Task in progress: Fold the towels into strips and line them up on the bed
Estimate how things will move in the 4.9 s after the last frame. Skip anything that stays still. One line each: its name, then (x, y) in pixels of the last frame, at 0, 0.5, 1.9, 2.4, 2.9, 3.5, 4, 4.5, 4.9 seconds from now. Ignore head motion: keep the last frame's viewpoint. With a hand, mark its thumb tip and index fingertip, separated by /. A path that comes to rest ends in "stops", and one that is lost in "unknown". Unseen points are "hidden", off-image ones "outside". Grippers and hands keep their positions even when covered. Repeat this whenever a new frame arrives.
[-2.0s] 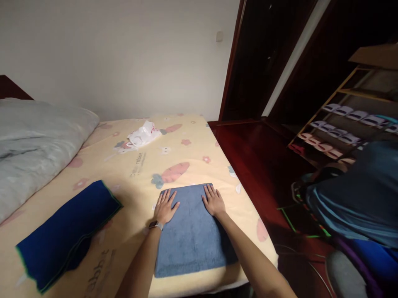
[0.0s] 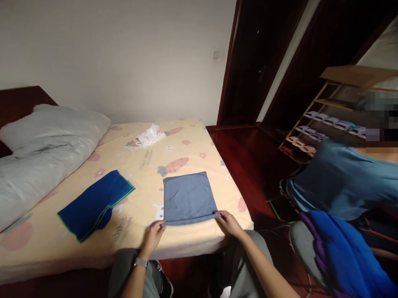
left hand: (166, 225)/(166, 223) (164, 218)/(165, 218) (165, 223)/(164, 221) (177, 226)/(179, 214) (185, 234)/(186, 219) (174, 233)/(171, 218) (186, 233)/(188, 218) (174, 232)/(174, 217) (164, 230)/(171, 219)
right hand: (218, 216)/(214, 213) (216, 209)/(215, 212) (219, 213)/(220, 215) (213, 216)/(211, 210) (194, 233)/(195, 217) (210, 226)/(212, 211) (185, 233)/(185, 217) (213, 226)/(209, 211) (221, 224)/(213, 211)

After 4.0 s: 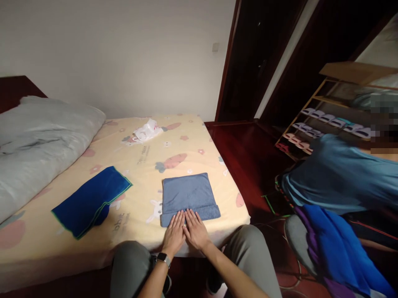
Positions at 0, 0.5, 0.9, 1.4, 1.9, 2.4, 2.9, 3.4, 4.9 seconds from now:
left hand: (185, 228)/(187, 213) (172, 228)/(173, 213) (162, 226)/(170, 215) (162, 220)/(166, 215) (162, 222)/(163, 216) (163, 218)/(163, 215) (164, 220)/(165, 214) (186, 228)/(190, 215) (171, 225)/(172, 211)
right hand: (184, 228)/(184, 212) (211, 221)/(208, 206) (219, 218)/(212, 207) (218, 211)/(214, 207) (221, 213)/(216, 211) (219, 208)/(216, 208) (220, 209)/(217, 203) (204, 223)/(198, 210) (212, 218)/(213, 203)

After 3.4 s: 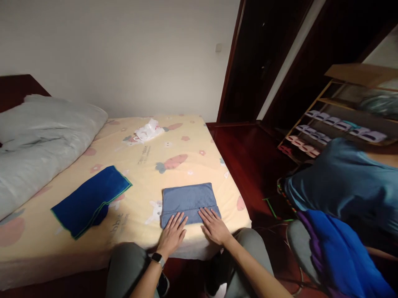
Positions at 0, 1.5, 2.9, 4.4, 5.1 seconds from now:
left hand: (185, 231)/(189, 217) (170, 227)/(171, 213) (166, 215)/(163, 208) (174, 221)/(173, 206) (190, 217)/(192, 204)
right hand: (203, 226)/(197, 212) (211, 221)/(213, 206) (218, 208)/(218, 203) (207, 217)/(207, 204) (190, 215)/(188, 202)

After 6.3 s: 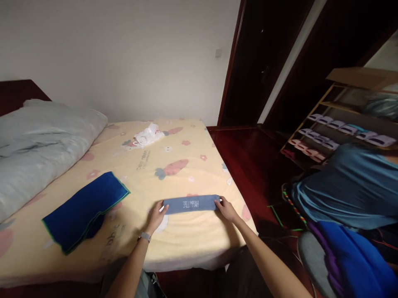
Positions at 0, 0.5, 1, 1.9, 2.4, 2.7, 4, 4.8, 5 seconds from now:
gray-blue towel with white lettering: (192, 204) (191, 200) (191, 200) (191, 200) (191, 200) (191, 200) (191, 200) (194, 213) (192, 227)
left hand: (168, 204)/(167, 201) (174, 203)/(177, 195) (183, 209)/(181, 196) (198, 205)/(198, 191) (219, 208)/(219, 192) (208, 208)/(203, 192) (159, 206)/(159, 207) (177, 227)/(174, 225) (169, 253)/(165, 243)
right hand: (216, 199)/(216, 198) (208, 196)/(207, 190) (197, 205)/(196, 194) (213, 202)/(214, 190) (216, 202)/(216, 191) (212, 204)/(212, 193) (231, 205)/(225, 202) (186, 221)/(182, 223) (180, 237)/(181, 236)

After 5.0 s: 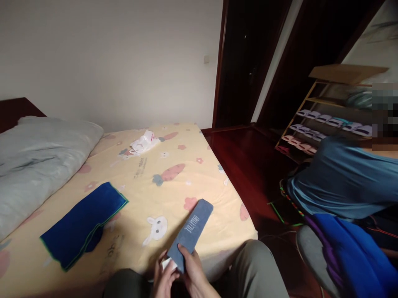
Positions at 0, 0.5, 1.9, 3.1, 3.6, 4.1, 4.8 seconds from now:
gray-blue towel with white lettering: (190, 231) (189, 256) (203, 171) stops
blue towel with green trim: (84, 223) (84, 223) (84, 223) (87, 222) (102, 210) (171, 243) (197, 268)
left hand: (169, 259)/(165, 250) (175, 219)/(186, 218) (189, 172)/(187, 175) (101, 226)/(99, 226) (96, 205)/(94, 204) (194, 265)/(194, 265) outside/(193, 295)
right hand: (179, 242)/(180, 242) (200, 293)/(196, 283) (221, 167)/(221, 167) (235, 212)/(233, 214) (234, 211)/(232, 214) (195, 267)/(192, 265) outside

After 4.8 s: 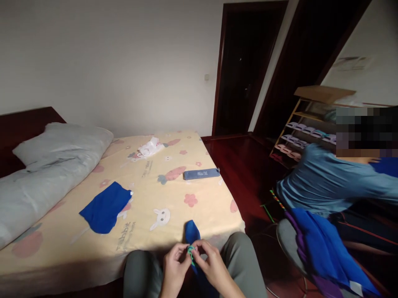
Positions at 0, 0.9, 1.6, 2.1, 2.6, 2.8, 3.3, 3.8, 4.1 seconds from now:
blue towel with green trim: (195, 251) (202, 290) (194, 258) (183, 266) (163, 261) (177, 258) (205, 267) (180, 246) (167, 245)
left hand: (192, 251)/(191, 249) (190, 258)/(200, 259) (160, 225)/(165, 224) (138, 237)/(144, 232) (127, 229)/(133, 230) (139, 221)/(138, 227) (205, 245)/(205, 237) (175, 212)/(171, 219) (157, 221)/(156, 226)
right hand: (192, 251)/(191, 251) (202, 266)/(204, 262) (223, 237)/(224, 243) (217, 264)/(219, 261) (210, 246)/(210, 252) (233, 231)/(230, 235) (202, 234)/(203, 228) (195, 256)/(192, 255) (184, 251)/(181, 243)

